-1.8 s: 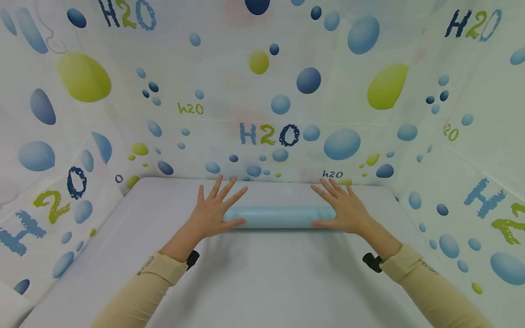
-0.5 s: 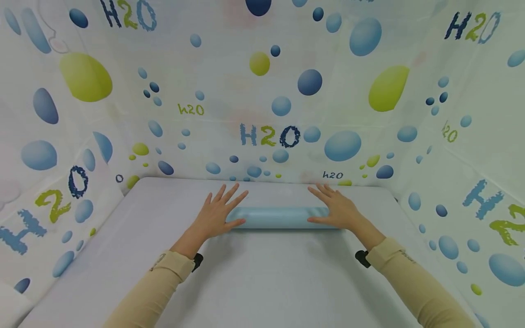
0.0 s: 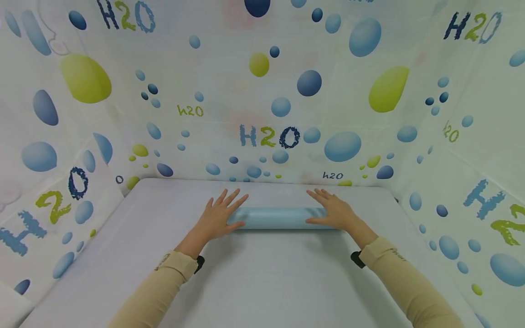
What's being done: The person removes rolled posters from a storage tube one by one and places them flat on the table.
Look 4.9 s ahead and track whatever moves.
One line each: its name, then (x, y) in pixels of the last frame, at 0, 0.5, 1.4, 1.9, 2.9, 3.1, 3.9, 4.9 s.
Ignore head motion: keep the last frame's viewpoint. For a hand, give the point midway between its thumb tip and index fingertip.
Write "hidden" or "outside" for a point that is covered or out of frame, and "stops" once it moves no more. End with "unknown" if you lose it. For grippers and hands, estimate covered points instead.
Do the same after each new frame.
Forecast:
light blue storage tube: (281, 218) (281, 218) (281, 219) (280, 219) (281, 222) (281, 223) (286, 236) (288, 249)
left hand: (240, 210) (240, 214) (237, 219) (235, 219) (237, 222) (237, 223) (240, 237) (242, 250)

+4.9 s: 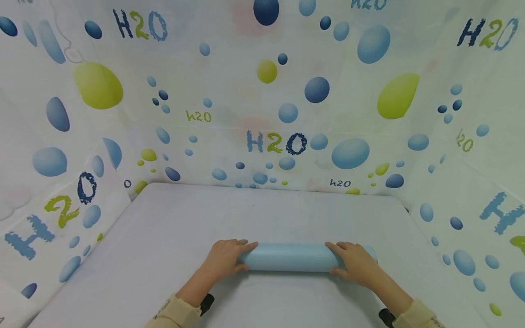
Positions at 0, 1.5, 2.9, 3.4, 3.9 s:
left hand: (247, 257) (247, 257) (246, 257) (237, 248) (205, 237)
right hand: (323, 259) (302, 259) (279, 258) stops

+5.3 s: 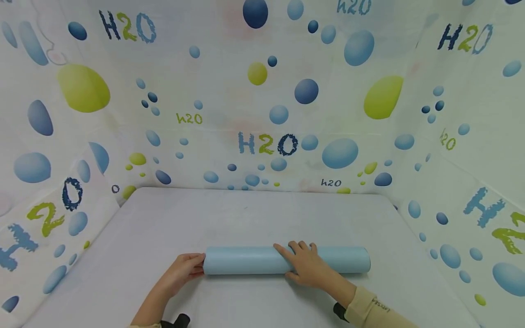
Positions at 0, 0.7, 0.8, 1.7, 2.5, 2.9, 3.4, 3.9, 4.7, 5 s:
light blue storage tube: (286, 260) (286, 260) (285, 260) (287, 260) (289, 260) (288, 260) (292, 261) (292, 260) (298, 259) (298, 258)
left hand: (202, 256) (200, 257) (199, 258) (195, 256) (202, 267) (201, 265) (198, 262) (194, 260) (180, 260) (183, 256)
right hand: (274, 260) (273, 260) (273, 261) (275, 261) (275, 261) (275, 261) (279, 260) (279, 260) (285, 259) (285, 258)

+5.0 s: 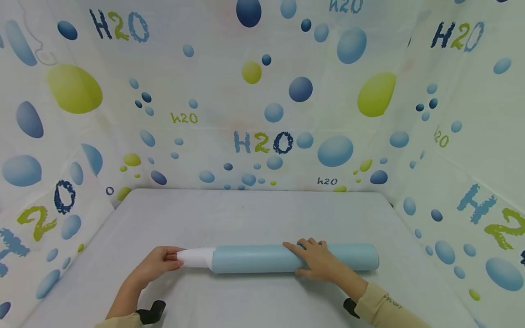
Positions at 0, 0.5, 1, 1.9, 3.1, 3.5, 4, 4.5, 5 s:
light blue storage tube: (295, 258) (295, 258) (295, 258) (301, 261) (319, 261) (320, 260) (320, 260) (321, 260) (328, 261)
rolled white-backed poster: (195, 258) (199, 259) (197, 258) (200, 262) (207, 264) (209, 263) stops
left hand: (179, 257) (194, 246) (213, 255) (213, 261) (201, 261) (211, 266) (224, 265) (221, 266) (217, 266)
right hand: (283, 258) (283, 258) (282, 258) (289, 261) (306, 260) (307, 259) (306, 260) (308, 260) (314, 262)

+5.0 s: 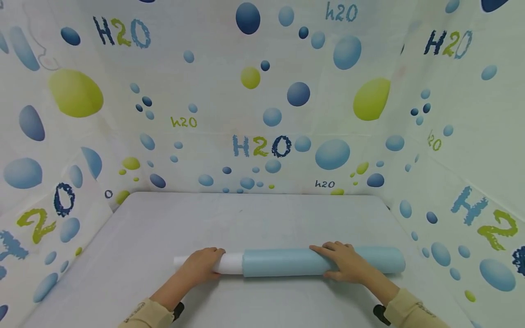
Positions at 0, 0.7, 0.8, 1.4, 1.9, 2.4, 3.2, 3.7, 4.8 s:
light blue storage tube: (324, 261) (331, 261) (334, 262) (349, 264) (357, 261) (355, 249) (358, 232) stops
rolled white-backed poster: (211, 263) (212, 262) (213, 262) (218, 261) (217, 257) (217, 259) (225, 263) (229, 265) (236, 272)
left hand: (216, 266) (209, 266) (209, 265) (206, 264) (195, 261) (195, 263) (201, 266) (204, 268) (212, 270)
right hand: (310, 262) (318, 263) (321, 263) (335, 264) (342, 260) (340, 243) (341, 224) (340, 221) (330, 219)

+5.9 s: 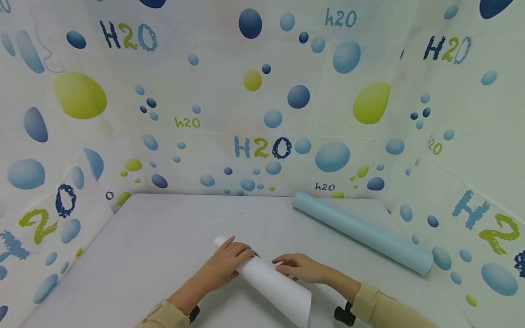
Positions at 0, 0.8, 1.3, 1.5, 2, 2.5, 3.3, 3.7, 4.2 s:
rolled white-backed poster: (263, 278) (273, 281) (276, 284) (276, 282) (279, 277) (286, 274) (286, 275) (285, 276) (283, 279)
left hand: (241, 264) (251, 265) (255, 265) (259, 264) (269, 258) (279, 261) (279, 264) (282, 264) (275, 272)
right hand: (270, 265) (269, 270) (271, 273) (272, 270) (283, 259) (291, 251) (283, 264) (284, 278) (285, 279)

